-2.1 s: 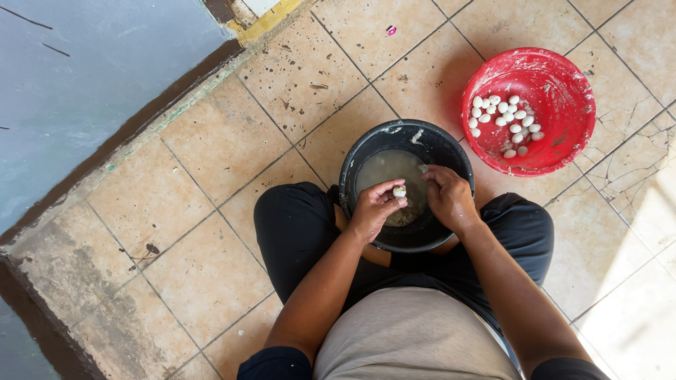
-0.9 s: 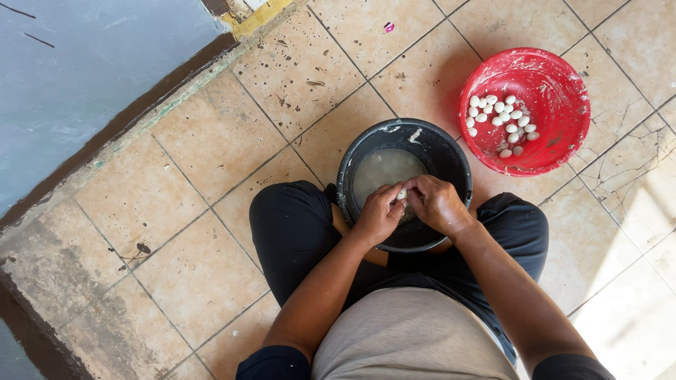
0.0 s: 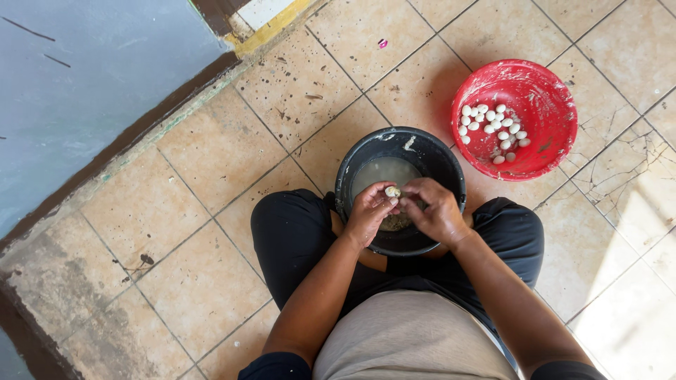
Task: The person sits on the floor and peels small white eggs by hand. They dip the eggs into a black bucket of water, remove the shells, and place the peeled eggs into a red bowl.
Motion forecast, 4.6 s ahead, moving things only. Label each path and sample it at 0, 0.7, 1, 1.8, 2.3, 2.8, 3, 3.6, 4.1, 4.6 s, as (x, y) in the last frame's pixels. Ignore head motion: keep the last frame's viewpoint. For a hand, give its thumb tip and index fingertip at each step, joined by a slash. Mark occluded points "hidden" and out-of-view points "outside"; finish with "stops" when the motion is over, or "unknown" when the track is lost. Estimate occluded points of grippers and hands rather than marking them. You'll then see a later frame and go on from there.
small quail egg: hidden hidden hidden hidden hidden hidden hidden (405, 212) (399, 199) (401, 196)
left hand: (395, 199)/(397, 186) (399, 198)/(401, 192) (396, 197)/(404, 193) (385, 189)/(398, 185) (383, 184)/(379, 168) (353, 181)/(360, 168) (353, 180)/(360, 169) (387, 187)/(387, 173) (399, 198)/(404, 189) (404, 202)/(404, 187)
right hand: (405, 201)/(405, 189) (406, 193)/(404, 187) (409, 192)/(402, 195) (430, 184)/(428, 180) (472, 182)/(472, 185) (408, 196)/(404, 189) (383, 202)/(378, 193) (403, 219)/(400, 208) (404, 201)/(404, 198) (405, 197)/(398, 194)

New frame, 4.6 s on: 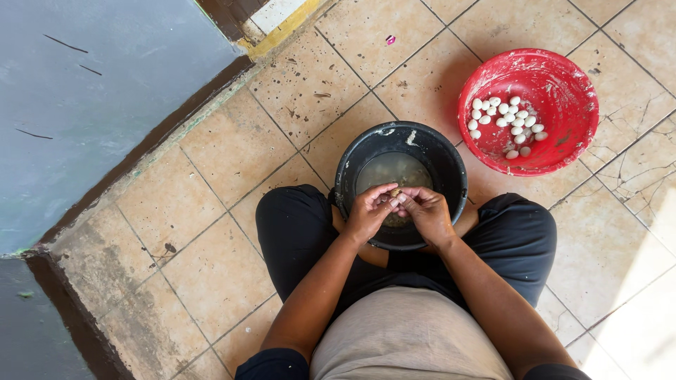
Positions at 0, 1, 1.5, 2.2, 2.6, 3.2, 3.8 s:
right hand: (400, 195)/(394, 192) (407, 198)/(405, 190) (404, 198)/(404, 191) (422, 195)/(418, 198) (402, 194)/(402, 188) (405, 189)/(403, 181) (404, 185)/(402, 181)

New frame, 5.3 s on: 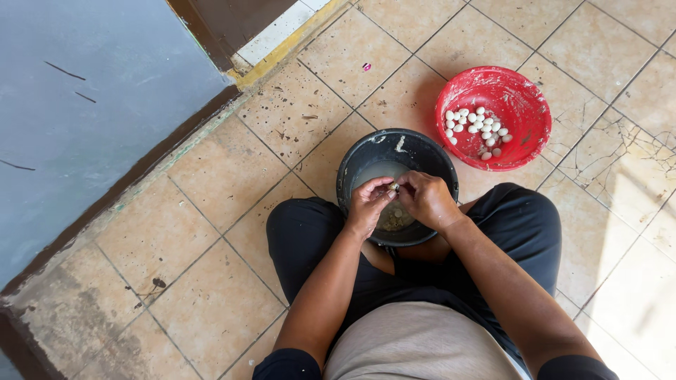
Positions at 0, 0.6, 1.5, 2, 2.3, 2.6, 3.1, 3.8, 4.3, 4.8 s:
small quail egg: (393, 187) (409, 197) (400, 191) (399, 188) (399, 193) (397, 190) (399, 189) (398, 192) stops
left hand: (397, 190)/(396, 176) (414, 196)/(414, 179) (397, 194)/(400, 184) (397, 196)/(396, 185) (392, 192)/(399, 185) (394, 190)/(401, 184) (394, 193)/(397, 186) (396, 189)/(401, 183) stops
right hand: (401, 188)/(401, 182) (418, 197)/(416, 191) (409, 187)/(406, 183) (407, 185)/(410, 182) (410, 183)/(411, 179) (409, 182)/(407, 174) (405, 183)/(400, 177) (416, 178)/(412, 173) (409, 192)/(406, 184) (411, 185)/(410, 183)

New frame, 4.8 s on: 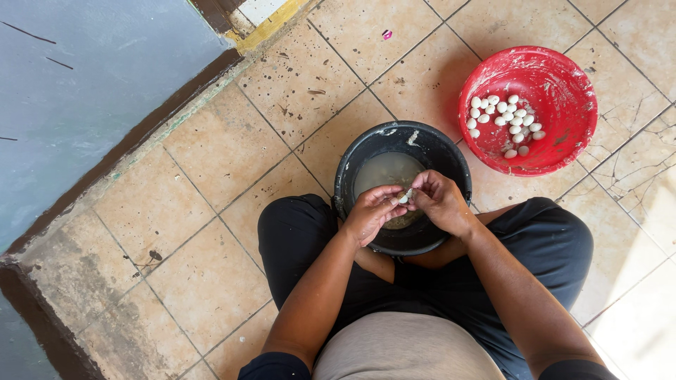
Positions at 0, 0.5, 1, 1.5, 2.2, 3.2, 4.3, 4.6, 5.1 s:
right hand: (413, 191)/(412, 188) (423, 185)/(418, 180) (405, 202)/(403, 193) (413, 196)/(411, 192) (406, 201)/(405, 192) (414, 198)/(415, 191) (418, 193)/(416, 190) (430, 183)/(429, 180) (409, 196)/(407, 191)

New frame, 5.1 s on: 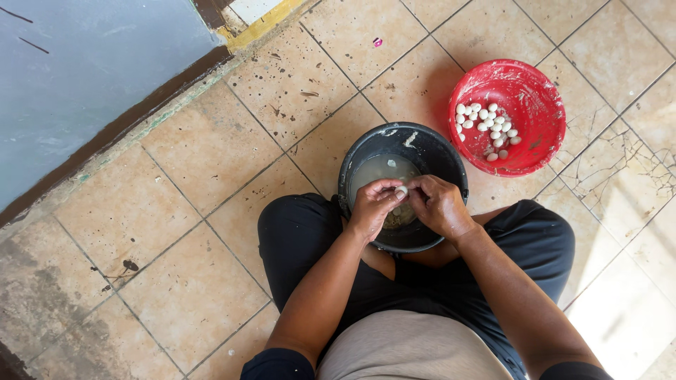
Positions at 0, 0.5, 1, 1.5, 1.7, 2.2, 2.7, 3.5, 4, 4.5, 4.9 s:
small quail egg: (401, 191) (410, 205) (482, 159) hidden hidden hidden hidden hidden hidden hidden hidden
small speckled quail egg: hidden hidden hidden hidden hidden hidden (426, 193) (437, 185) (443, 181) (411, 200) (406, 200)
left hand: (402, 192)/(404, 182) (417, 207)/(418, 188) (360, 172)/(363, 159) (367, 181)/(374, 170) (382, 183)/(382, 171) (384, 177)/(384, 166) (403, 175)/(389, 156) (425, 202)/(414, 200) (421, 208)/(422, 204) (421, 202)/(420, 179) (411, 203)/(411, 185)
right hand: (412, 191)/(410, 187) (428, 187)/(413, 189) (509, 148)/(517, 142) (409, 202)/(412, 200) (412, 202)/(414, 198) (387, 237)/(383, 237) (425, 195)/(426, 185) (440, 185)/(442, 178) (441, 184)/(446, 174) (414, 197)/(408, 196) (414, 202)/(411, 197)

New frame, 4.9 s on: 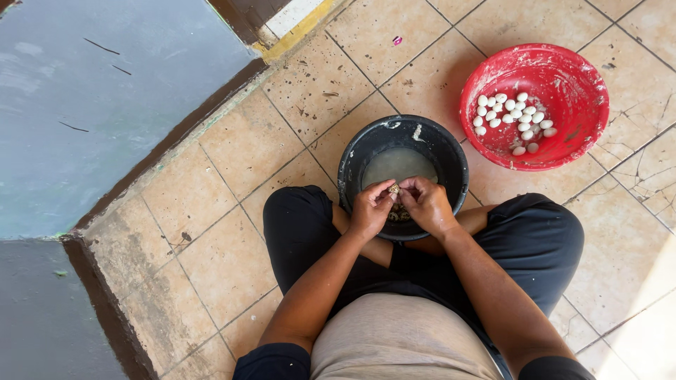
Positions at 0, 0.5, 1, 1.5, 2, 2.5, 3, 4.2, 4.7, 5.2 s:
left hand: (398, 193)/(399, 175) (397, 193)/(398, 178) (386, 182)/(401, 176) (390, 188)/(402, 180) (387, 187)/(396, 175) (397, 188)/(400, 178) (395, 184)/(403, 172) (397, 191)/(405, 180) stops
right hand: (402, 192)/(401, 187) (399, 193)/(402, 188) (406, 184)/(408, 177) (397, 182)/(397, 175) (418, 178)/(414, 171) (401, 185)/(403, 180) (406, 187)/(409, 184) (410, 186)/(409, 181) (421, 184)/(418, 181) (399, 191)/(398, 187)

